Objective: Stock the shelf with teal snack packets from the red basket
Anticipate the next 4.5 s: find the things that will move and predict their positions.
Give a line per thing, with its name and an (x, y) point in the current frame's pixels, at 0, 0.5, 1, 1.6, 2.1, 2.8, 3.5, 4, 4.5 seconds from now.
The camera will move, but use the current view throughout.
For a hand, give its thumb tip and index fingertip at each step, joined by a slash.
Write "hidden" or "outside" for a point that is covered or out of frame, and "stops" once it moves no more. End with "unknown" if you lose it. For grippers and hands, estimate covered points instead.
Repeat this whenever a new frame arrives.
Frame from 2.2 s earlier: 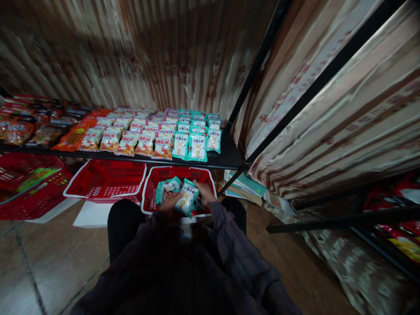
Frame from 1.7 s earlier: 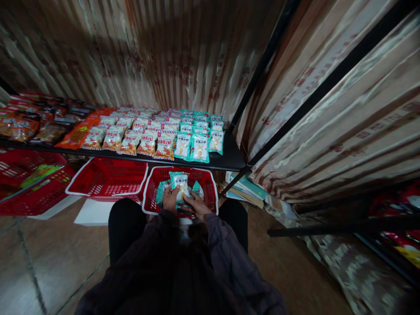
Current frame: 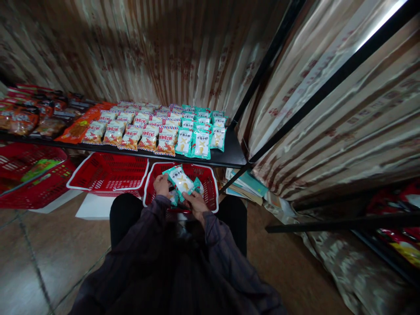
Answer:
left hand: (168, 173)/(166, 177) (170, 173)/(169, 174) (175, 172)/(173, 174) (173, 172)/(172, 174) (171, 172)/(171, 175) (173, 172)/(171, 175) (177, 183)/(180, 180) unknown
right hand: (182, 193)/(185, 192) (184, 195)/(187, 191) (183, 200)/(185, 196) (194, 187)/(196, 191) (191, 190)/(195, 193) (193, 188)/(196, 189) (197, 186)/(200, 190) (187, 193)/(186, 195) (183, 197)/(178, 194)

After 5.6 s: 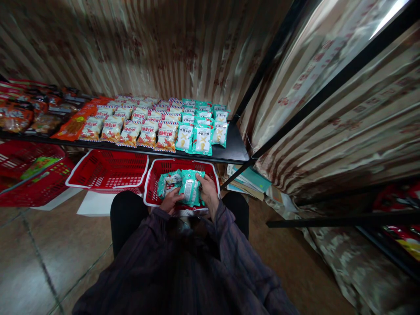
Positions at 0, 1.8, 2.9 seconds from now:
teal snack packet: (190, 187) (183, 185) (181, 186)
left hand: (186, 195)/(188, 188) (180, 177)/(182, 181) (186, 183)/(182, 182)
right hand: (196, 174)/(198, 175) (190, 182)/(191, 180) (192, 185)/(188, 182)

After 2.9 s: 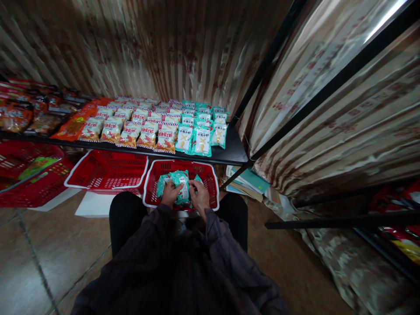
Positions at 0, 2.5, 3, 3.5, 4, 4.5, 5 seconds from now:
teal snack packet: (180, 186) (185, 187) (189, 184) (187, 184) (189, 185) (191, 183) (200, 179)
left hand: (185, 184)/(181, 183) (181, 173)/(179, 178) (185, 186)/(184, 188) (186, 187)/(182, 186) (187, 188)/(182, 184) (186, 188)/(184, 181) (195, 185)/(192, 178)
right hand: (191, 186)/(187, 183) (191, 193)/(191, 192) (193, 190)/(193, 189) (193, 189)/(192, 188) (194, 190)/(193, 188) (197, 189)/(195, 185) (206, 186)/(203, 182)

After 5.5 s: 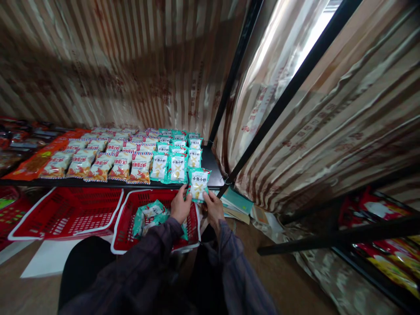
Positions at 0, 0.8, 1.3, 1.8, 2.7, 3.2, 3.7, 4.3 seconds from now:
teal snack packet: (198, 186) (199, 165) (197, 164) (198, 165) (198, 166) (199, 164) (198, 163) (197, 161)
left hand: (191, 195)/(187, 185) (198, 182)/(195, 170) (199, 180)/(197, 167) (200, 181)/(196, 168) (199, 181)/(196, 169) (200, 179)/(197, 167) stops
right hand: (203, 192)/(201, 188) (205, 170)/(203, 168) (204, 168)/(204, 165) unknown

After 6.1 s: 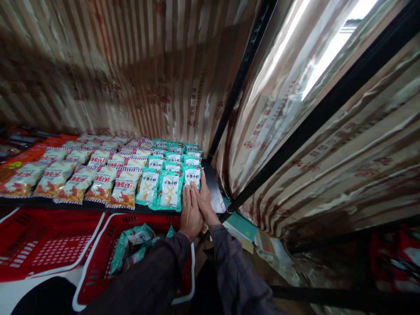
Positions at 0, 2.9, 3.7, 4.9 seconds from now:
teal snack packet: hidden (148, 254) (142, 255) (135, 267)
left hand: (197, 206)/(193, 188) (132, 252)/(133, 249) (123, 241)/(124, 240) (127, 236)/(130, 236)
right hand: (194, 184)/(202, 171) (159, 251)/(165, 254) (150, 269)/(160, 271) (146, 247)/(151, 242)

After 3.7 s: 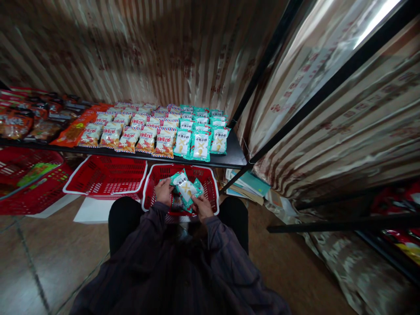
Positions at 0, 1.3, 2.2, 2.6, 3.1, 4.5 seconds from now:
right hand: (191, 195)/(197, 199) (191, 179)/(192, 179) (199, 176)/(201, 179) (199, 175)/(201, 178) (189, 191)/(192, 191) (188, 199)/(182, 195)

